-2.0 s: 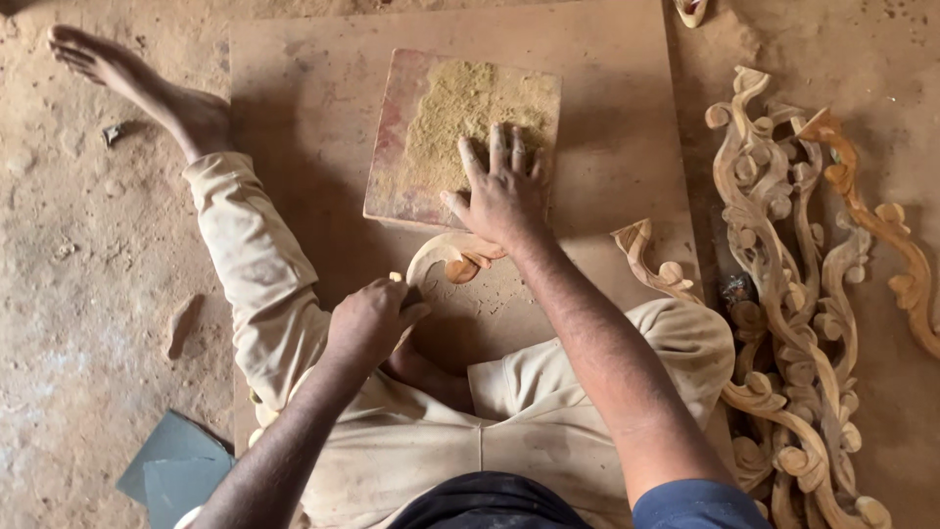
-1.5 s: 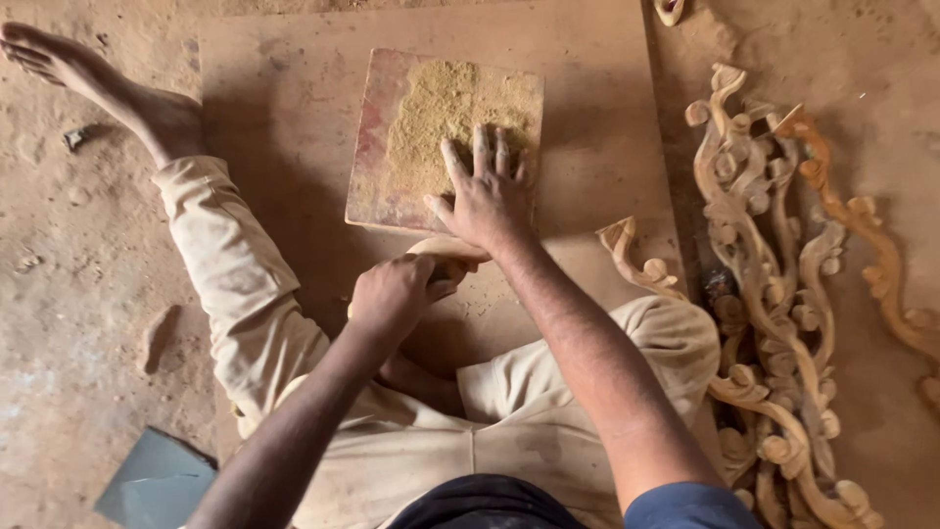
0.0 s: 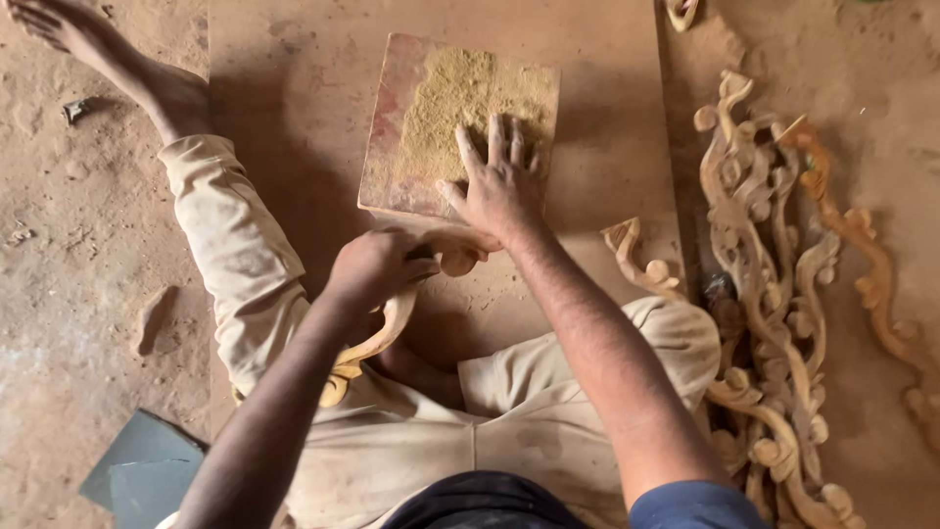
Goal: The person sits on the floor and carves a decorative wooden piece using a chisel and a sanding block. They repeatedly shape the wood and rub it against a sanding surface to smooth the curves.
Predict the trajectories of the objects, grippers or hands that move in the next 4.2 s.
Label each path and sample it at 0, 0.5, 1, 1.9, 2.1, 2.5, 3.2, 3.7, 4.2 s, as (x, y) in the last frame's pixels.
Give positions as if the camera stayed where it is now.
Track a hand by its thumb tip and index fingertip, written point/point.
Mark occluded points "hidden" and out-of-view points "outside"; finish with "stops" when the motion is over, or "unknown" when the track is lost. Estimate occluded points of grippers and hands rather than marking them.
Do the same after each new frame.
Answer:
long carved wooden scroll piece: (357, 353) (374, 357) (390, 349) (308, 386) (306, 387) (298, 380) (285, 388) stops
small folded grey-blue sandpaper: (420, 254) (435, 261) (455, 227) (435, 270) (450, 230) (433, 246) (526, 300) (486, 256) (488, 256)
left hand: (431, 276)/(413, 262) (458, 262)/(457, 244) (462, 251)/(437, 248) (458, 270)/(443, 260) (461, 246)/(448, 243) (450, 257)/(429, 260) (476, 352)/(443, 295) (454, 286)/(407, 237) (457, 283)/(412, 242)
right hand: (446, 196)/(464, 132) (447, 195)/(467, 132) (445, 198)/(464, 136) (441, 191)/(457, 131) (441, 198)/(457, 137) (439, 191)/(454, 133) (517, 294)/(509, 292) (479, 252)/(485, 243) (478, 247)/(481, 238)

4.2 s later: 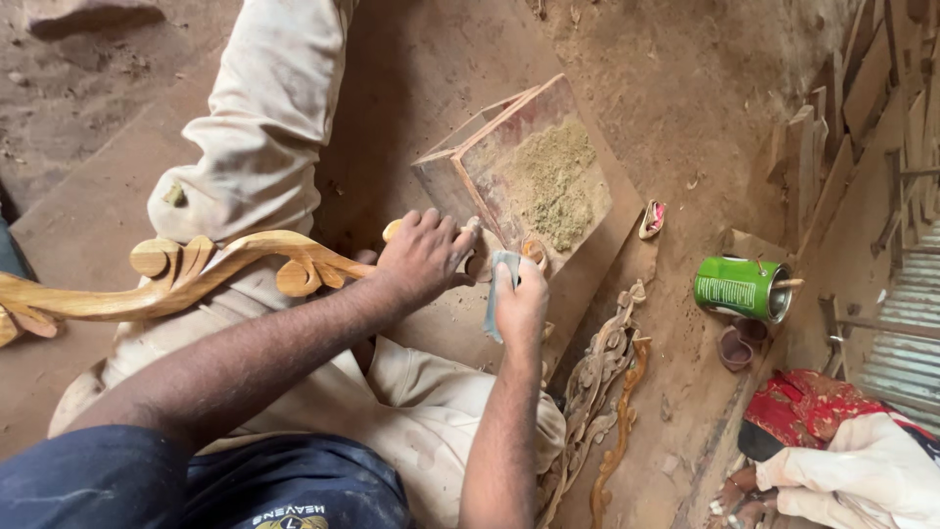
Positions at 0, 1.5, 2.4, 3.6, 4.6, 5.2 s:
small folded grey-blue sandpaper: (499, 288) (507, 328) (515, 269) (528, 307) (539, 277) (515, 278)
right hand: (501, 276)/(504, 271) (507, 296)/(506, 286) (503, 265)/(517, 267) (518, 278)/(527, 278) (526, 259)/(541, 274) (504, 266)/(525, 270)

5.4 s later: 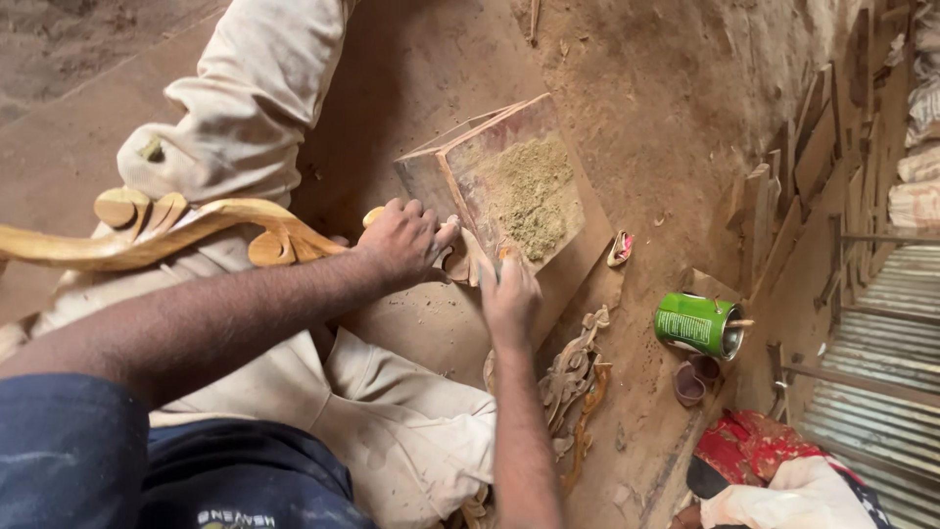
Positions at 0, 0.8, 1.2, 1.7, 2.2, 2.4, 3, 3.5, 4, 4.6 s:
small folded grey-blue sandpaper: (493, 273) (495, 261) (496, 269) (495, 265) (494, 276) (489, 320) (461, 320) (446, 315) (475, 318) (474, 299)
right hand: (486, 254)/(507, 248) (485, 252)/(502, 251) (488, 258)/(504, 266) (482, 258)/(501, 269) (486, 261)/(501, 267) (492, 299)/(500, 298) (459, 299)/(489, 280) (477, 277)/(470, 283) (515, 294)/(502, 302) (499, 273)/(489, 283)

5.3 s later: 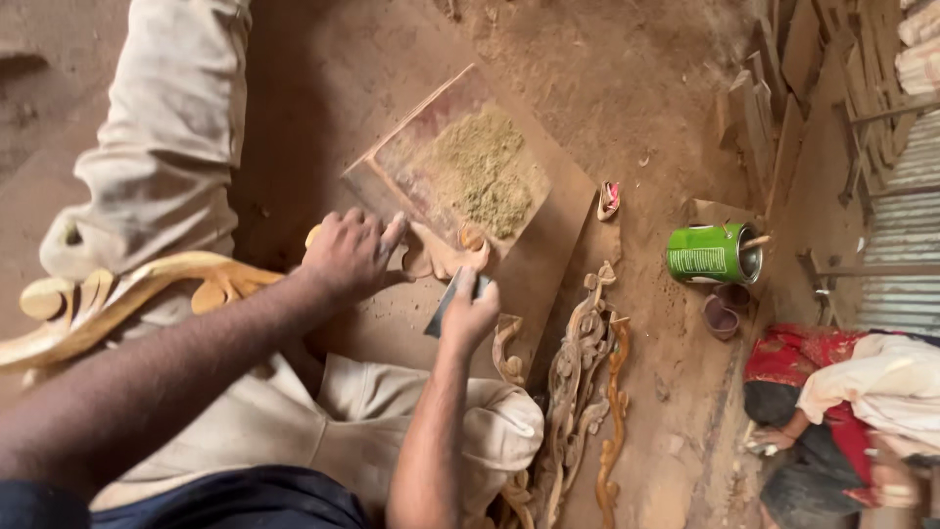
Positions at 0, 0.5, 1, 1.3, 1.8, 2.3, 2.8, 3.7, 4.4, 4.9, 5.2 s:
long carved wooden scroll piece: (179, 264) (178, 245) (180, 262) (180, 262) (173, 256) (176, 255) (172, 237) (176, 245) (176, 247) (178, 257) (183, 252)
small folded grey-blue sandpaper: (448, 304) (475, 274) (464, 303) (475, 278) (466, 278) (483, 258) (482, 252) (481, 248) (484, 250) (481, 265) (479, 266)
right hand: (479, 247)/(481, 254) (495, 249)/(485, 254) (496, 237)/(493, 240) (494, 226)/(488, 232) (491, 224)/(492, 231) (481, 220)/(496, 233) (486, 222)/(483, 234) (478, 210)/(486, 224) (477, 215)/(486, 228) (482, 220)/(486, 228) (473, 217)/(483, 229)

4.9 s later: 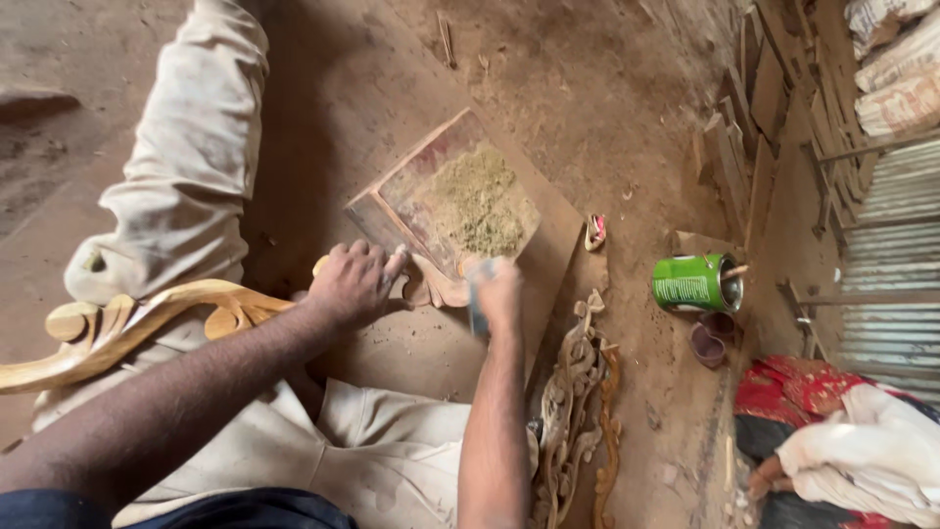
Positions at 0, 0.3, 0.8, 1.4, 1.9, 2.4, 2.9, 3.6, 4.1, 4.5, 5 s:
long carved wooden scroll piece: (191, 292) (195, 288) (184, 278) (178, 274) (179, 286) (182, 342) (164, 323) (184, 286) (174, 288) stops
small folded grey-blue sandpaper: (479, 298) (477, 299) (475, 298) (487, 290) (464, 308) (477, 344) (477, 338) (479, 328) (423, 320) (447, 303) (427, 326)
left hand: (406, 307)/(400, 246) (406, 308)/(400, 244) (403, 305)/(395, 243) (400, 306)/(393, 243) (397, 305)/(389, 242) (395, 254)/(392, 244) (385, 257)/(379, 236) (338, 303)/(345, 237) (319, 305)/(341, 239) (320, 302)/(341, 239) (333, 299)/(340, 238)
right hand: (481, 256)/(484, 263) (472, 253)/(481, 264) (487, 257)/(494, 270) (495, 260)/(493, 277) (486, 265)/(494, 278) (494, 311)/(490, 326) (497, 311)/(493, 325) (501, 307)/(496, 312) (431, 293)/(452, 272) (441, 284)/(447, 277) (438, 311)/(440, 302)

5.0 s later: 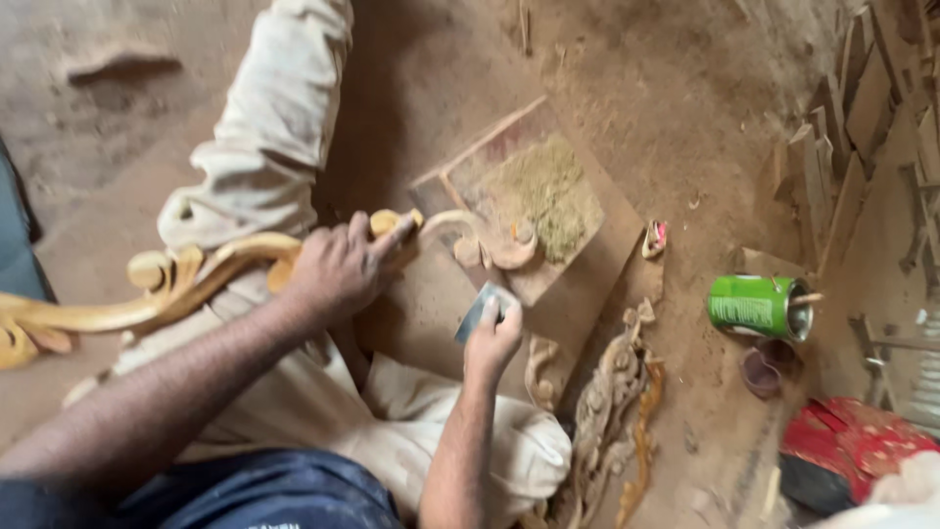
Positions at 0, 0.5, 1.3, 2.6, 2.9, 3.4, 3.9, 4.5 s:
long carved wooden scroll piece: (253, 247) (254, 252) (241, 261) (316, 329) (335, 308) (342, 312) stops
small folded grey-blue sandpaper: (479, 312) (473, 323) (464, 341) (494, 300) (492, 284) (491, 301) (483, 316) (495, 315)
left hand: (393, 273)/(407, 214) (391, 275)/(411, 219) (311, 294)/(297, 220) (441, 330)/(400, 317) (441, 327)/(410, 312) (446, 327)/(418, 310) stops
right hand: (492, 298)/(494, 289) (471, 270)/(479, 253) (472, 321)/(494, 308) (494, 263)/(500, 273) (487, 263)/(502, 275) (488, 263)/(503, 265) (500, 262)/(516, 260) (502, 266)/(518, 264)

